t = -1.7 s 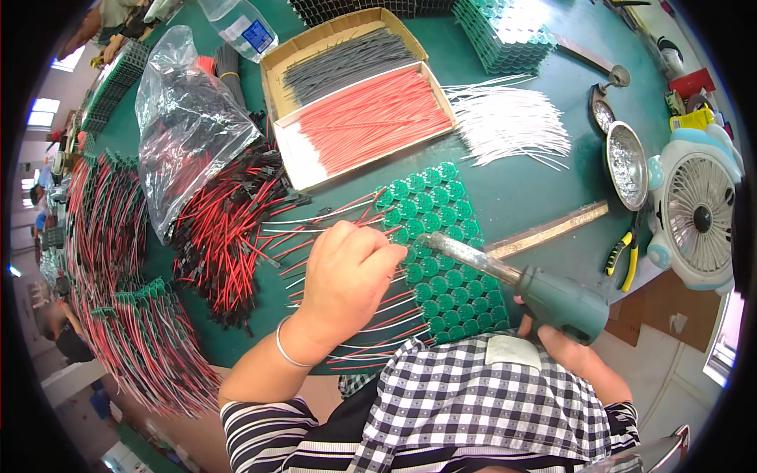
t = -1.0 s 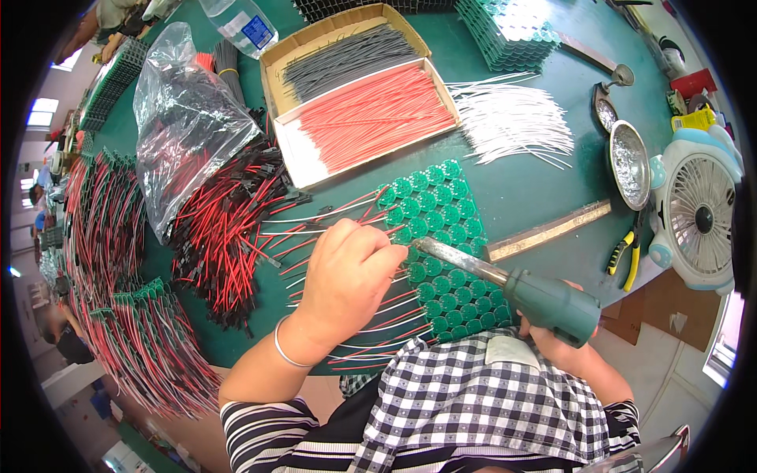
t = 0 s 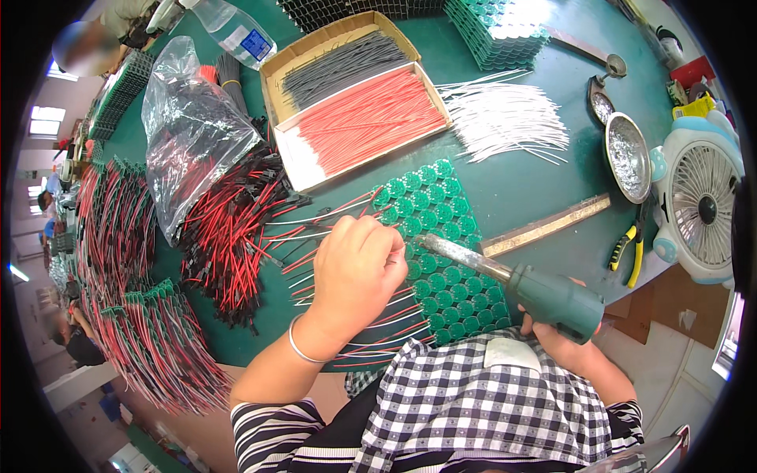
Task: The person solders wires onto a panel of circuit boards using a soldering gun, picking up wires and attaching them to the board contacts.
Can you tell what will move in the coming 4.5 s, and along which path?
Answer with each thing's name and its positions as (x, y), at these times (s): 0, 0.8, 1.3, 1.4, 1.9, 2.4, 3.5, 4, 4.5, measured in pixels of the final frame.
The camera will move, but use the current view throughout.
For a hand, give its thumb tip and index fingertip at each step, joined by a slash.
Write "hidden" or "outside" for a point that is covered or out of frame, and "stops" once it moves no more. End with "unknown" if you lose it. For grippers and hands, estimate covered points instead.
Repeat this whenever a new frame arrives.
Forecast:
green soldering gun: (543, 297) (584, 272) (574, 287) (565, 293) (555, 297) (545, 290) (533, 289) (678, 263) (652, 256)
red and black connector wire: hidden (392, 225) (390, 243) (393, 242) (400, 247) hidden hidden hidden hidden
left hand: (390, 253)/(393, 248) (390, 252)/(392, 250) (378, 253)/(377, 243) (384, 254)/(381, 242) (391, 260)/(397, 252) (394, 266)/(402, 258) (388, 265)/(398, 257) (377, 262)/(392, 253) (384, 253)/(393, 245)
right hand: (525, 330)/(522, 306) (558, 304)/(554, 274) (555, 314)/(547, 280) (549, 318)/(536, 286) (531, 324)/(530, 298) (529, 323)/(528, 294) (524, 329)/(519, 302) (660, 281)/(662, 251) (637, 276)/(637, 251)

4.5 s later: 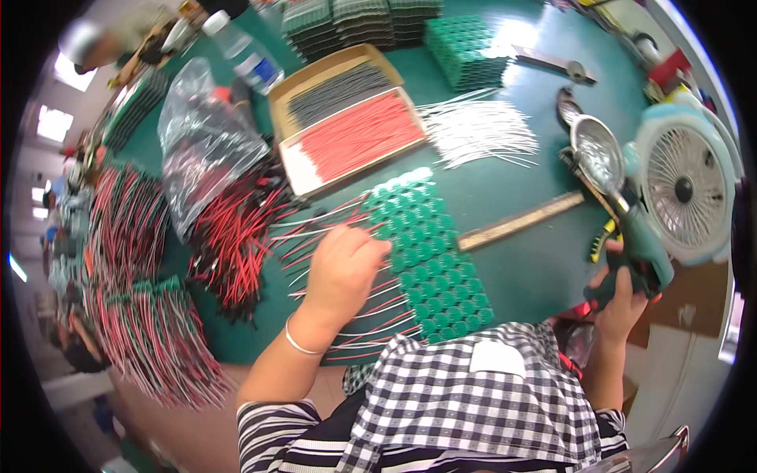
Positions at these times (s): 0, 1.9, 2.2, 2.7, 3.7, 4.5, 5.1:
green soldering gun: (639, 240) (523, 304) (521, 304) (537, 296) (518, 306) (555, 258) (563, 265)
red and black connector wire: hidden (391, 266) (392, 266) hidden hidden hidden (340, 282)
left hand: (374, 258)/(381, 249) (377, 282)/(383, 274) (377, 281)/(383, 274) (380, 281)/(383, 272) (379, 273)/(380, 272) (387, 270)/(385, 265) (225, 230)/(220, 222)
right hand: (626, 262)/(623, 239) (512, 337)/(503, 315) (510, 338)/(502, 314) (518, 324)/(509, 306) (508, 341)/(503, 313) (544, 292)/(537, 266) (552, 298)/(542, 270)

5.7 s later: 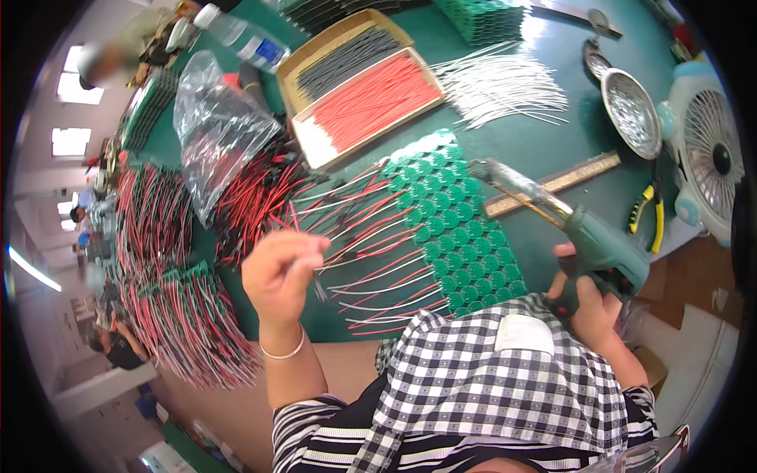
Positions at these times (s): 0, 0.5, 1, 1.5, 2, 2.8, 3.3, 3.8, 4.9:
green soldering gun: (594, 241) (596, 231) (602, 229) (608, 241) (599, 253) (593, 264) (595, 282) (580, 306) (559, 300)
red and black connector wire: hidden hidden (278, 266) (429, 238) (440, 235) (439, 232) (410, 233) (426, 251) (433, 248)
left hand: (313, 252)/(313, 249) (294, 218)/(265, 196) (271, 265)/(263, 246) (419, 257)/(415, 243) (423, 244)/(424, 235) (429, 238)/(424, 226) (390, 238)/(396, 226) (416, 268)/(424, 252) (419, 268)/(430, 255)
right hand: (576, 279)/(568, 242) (586, 270)/(575, 236) (590, 266)/(579, 230) (592, 275)/(580, 244) (575, 289)/(568, 250) (574, 297)/(562, 263) (578, 313)/(563, 281) (559, 323)/(552, 302) (551, 317)/(545, 301)

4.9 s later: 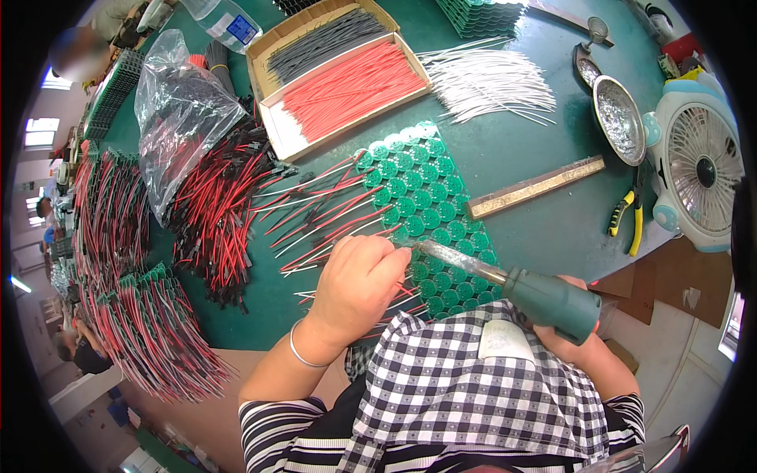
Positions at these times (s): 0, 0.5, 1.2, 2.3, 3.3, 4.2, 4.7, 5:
green soldering gun: (541, 298) (551, 296) (539, 295) (505, 195) (556, 210) (555, 308) (548, 307) (566, 297)
left hand: (393, 268)/(406, 255) (389, 268)/(402, 254) (393, 271)/(400, 253) (425, 289)/(463, 261) (394, 267)/(402, 238) (397, 275)/(405, 270) stops
right hand: (533, 315)/(526, 299) (534, 323)/(526, 303) (535, 315)/(525, 295) (480, 273)/(479, 246) (507, 270)/(510, 239) (535, 326)/(531, 315) (532, 328)/(527, 314) (538, 317)/(535, 303)

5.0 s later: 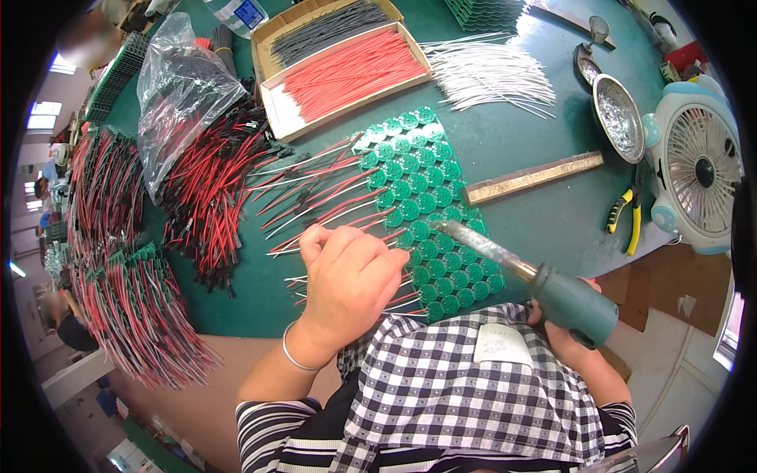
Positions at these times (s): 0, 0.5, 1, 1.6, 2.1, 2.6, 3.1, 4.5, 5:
green soldering gun: (563, 298) (547, 304) (537, 306) (593, 265) (581, 259) (578, 259) (580, 256) (580, 253) (572, 310)
red and black connector wire: (408, 251) hidden hidden hidden (358, 259) (358, 259) (358, 259) (358, 259) hidden
red and black connector wire: hidden hidden hidden hidden (250, 232) (236, 219) (129, 226) (233, 221) (391, 268)
left hand: (392, 266)/(400, 259) (391, 255)/(393, 256) (394, 254)/(398, 254) (377, 245)/(372, 242) (251, 242)/(236, 245) (237, 186)/(231, 194) (100, 211)/(113, 201) (214, 230)/(217, 220) (371, 286)/(376, 275)
right hand: (534, 318)/(532, 303) (527, 326)/(521, 308) (524, 321)/(523, 305) (576, 289)/(564, 254) (563, 293)/(558, 252) (564, 290)/(557, 252) (562, 288)/(557, 249) (565, 287)/(560, 245) (551, 331)/(548, 306)

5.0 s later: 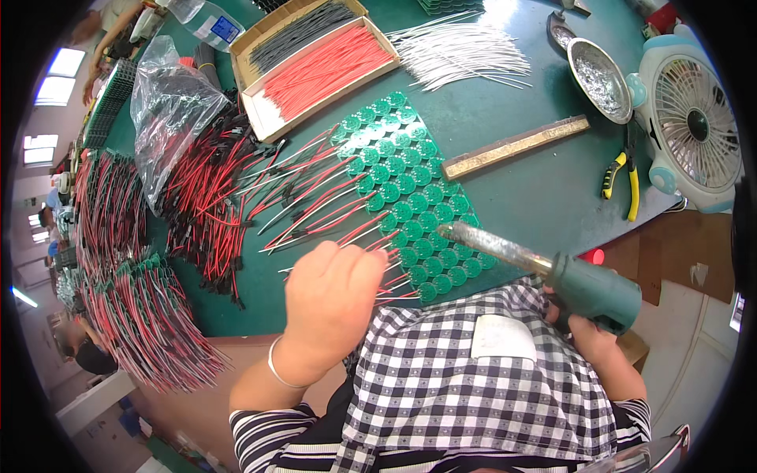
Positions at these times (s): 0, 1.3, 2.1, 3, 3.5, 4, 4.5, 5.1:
green soldering gun: (584, 287) (548, 297) (550, 296) (564, 285) (563, 293) (545, 293) (713, 219) (621, 287)
red and black connector wire: (389, 252) (406, 295) (405, 293) (406, 293) (398, 285) (405, 298) (388, 297) hidden
left hand: (371, 272)/(373, 259) (386, 276)/(400, 261) (388, 266)/(396, 258) (388, 267)/(397, 257) (388, 270)/(395, 259) (386, 276)/(398, 259) (380, 273)/(390, 265) (399, 283)/(413, 259)
right hand: (563, 311)/(558, 285) (538, 312)/(534, 296) (535, 315)/(530, 300) (538, 310)/(534, 292) (547, 308)/(544, 287) (533, 316)/(532, 291) (691, 230)/(696, 197) (607, 326)/(585, 284)

